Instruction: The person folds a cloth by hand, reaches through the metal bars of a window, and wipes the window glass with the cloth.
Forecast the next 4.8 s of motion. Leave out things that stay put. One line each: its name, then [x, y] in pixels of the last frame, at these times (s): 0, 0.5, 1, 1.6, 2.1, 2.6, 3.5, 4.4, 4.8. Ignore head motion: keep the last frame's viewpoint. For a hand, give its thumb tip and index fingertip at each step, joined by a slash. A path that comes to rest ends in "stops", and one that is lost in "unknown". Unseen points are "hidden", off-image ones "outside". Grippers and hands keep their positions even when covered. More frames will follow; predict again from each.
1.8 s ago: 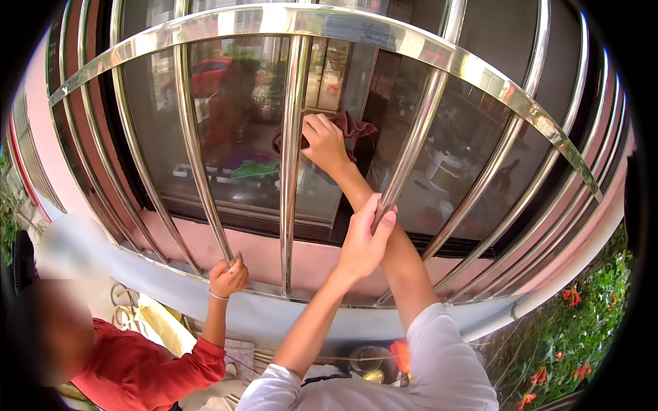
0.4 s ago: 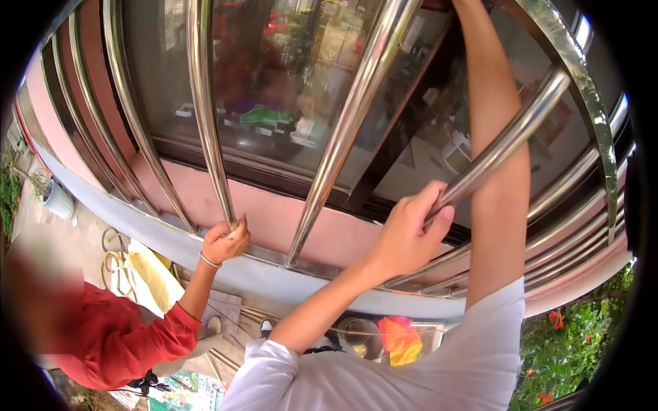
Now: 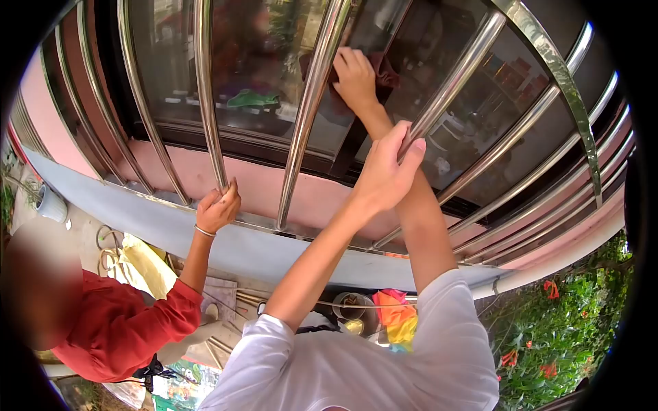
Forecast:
dark maroon cloth: [376, 74] [321, 163] [400, 196] [357, 281] [365, 285] [334, 281] outside hidden hidden
left hand: [418, 141]/[417, 145] [420, 140]/[413, 145] [327, 258]/[330, 246] [328, 276]/[344, 263] [352, 304]/[349, 271] [296, 265]/[299, 234] [225, 50]/[216, 67] [242, 54]/[242, 62] [275, 37]/[275, 46]
right hand: [337, 73]/[328, 57] [324, 154]/[320, 138] [401, 198]/[409, 186] [360, 318]/[368, 294] [381, 285]/[381, 265] [345, 281]/[324, 251] outside outside outside

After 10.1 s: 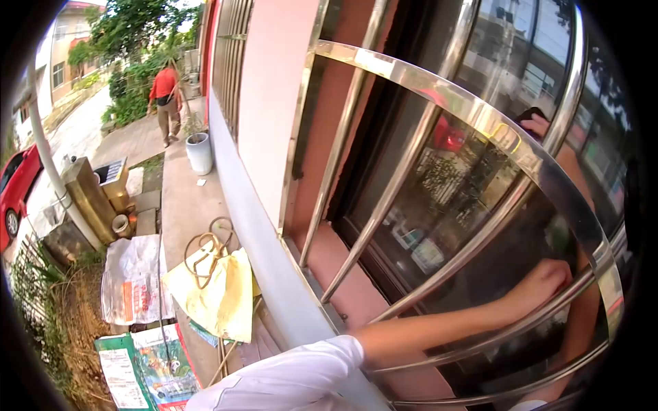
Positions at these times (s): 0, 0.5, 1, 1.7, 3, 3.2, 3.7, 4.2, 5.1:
dark maroon cloth: [533, 121] [574, 136] [610, 154] [613, 169] [615, 224] [609, 235] [623, 246] [564, 269] [440, 286]
left hand: [564, 272]/[563, 289] [564, 267]/[561, 286] [564, 275]/[561, 291] [564, 269]/[559, 287] [576, 282]/[571, 314] [573, 284]/[568, 317] [575, 289]/[568, 319] [570, 285]/[570, 301] [508, 341]/[487, 378]
right hand: [539, 169]/[532, 139] [541, 149]/[539, 125] [540, 177]/[537, 162] [603, 161]/[609, 149] [600, 232]/[607, 227] [583, 251]/[596, 243] [609, 258]/[617, 254] [500, 315]/[505, 310] [436, 308]/[433, 300]

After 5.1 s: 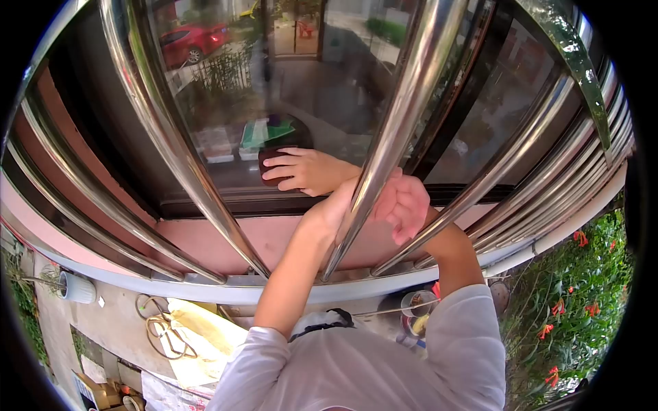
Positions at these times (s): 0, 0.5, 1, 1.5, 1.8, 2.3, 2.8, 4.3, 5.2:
dark maroon cloth: [276, 164] [354, 51] [413, 58] [380, 153] [457, 68] [298, 147] [284, 187] [288, 200] [283, 201]
left hand: [396, 160]/[419, 214] [397, 168]/[421, 220] [396, 166]/[422, 214] [392, 167]/[423, 216] [394, 165]/[421, 209] [395, 165]/[417, 208] [388, 156]/[418, 204] [387, 161]/[415, 204] [382, 158]/[415, 199]
right hand: [297, 183]/[283, 183] [351, 80]/[345, 60] [399, 77]/[393, 61] [380, 173]/[375, 157] [442, 77]/[451, 57] [301, 171]/[285, 156] [294, 204]/[281, 189] [302, 216]/[285, 211] [289, 217]/[277, 212]

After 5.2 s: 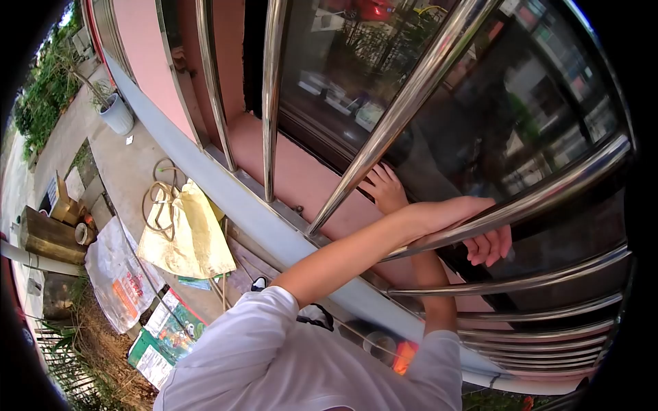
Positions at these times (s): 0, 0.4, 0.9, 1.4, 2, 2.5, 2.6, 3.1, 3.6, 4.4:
dark maroon cloth: [372, 179] [374, 178] [417, 231] [432, 270] [405, 333] [412, 160] [400, 159] [390, 118] hidden hidden
left hand: [503, 206]/[498, 253] [504, 205]/[495, 253] [505, 205]/[495, 247] [507, 206]/[497, 250] [279, 253]/[338, 184] [291, 74]/[301, 60] [291, 76]/[300, 64] [270, 70]/[298, 73] outside outside
right hand: [366, 194]/[360, 183] [372, 204]/[365, 192] [412, 236]/[414, 223] [428, 281]/[441, 272] [400, 351]/[439, 323] [392, 165]/[422, 164] [382, 160]/[405, 155] [373, 126]/[378, 106] unknown

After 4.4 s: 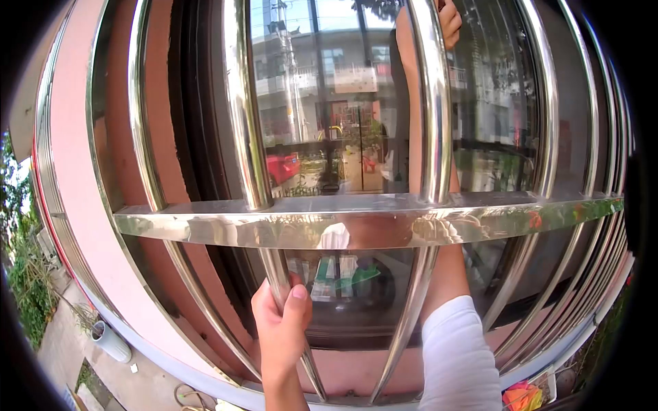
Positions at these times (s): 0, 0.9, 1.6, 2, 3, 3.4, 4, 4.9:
dark maroon cloth: hidden hidden [375, 71] [315, 157] [364, 221] [349, 331] [360, 341] [377, 356]
left hand: [298, 280]/[299, 287] [312, 294]/[308, 292] [301, 288]/[302, 290] [294, 292]/[296, 280] [296, 284]/[303, 280] [292, 280]/[302, 277] [293, 287]/[304, 282] [253, 339]/[234, 301]
right hand: [410, 2]/outside [383, 12]/outside [370, 88]/[368, 61] [324, 179]/[316, 160] [356, 220]/[353, 197] [358, 340]/[340, 335] [324, 216]/[314, 190] [373, 363]/[379, 346]

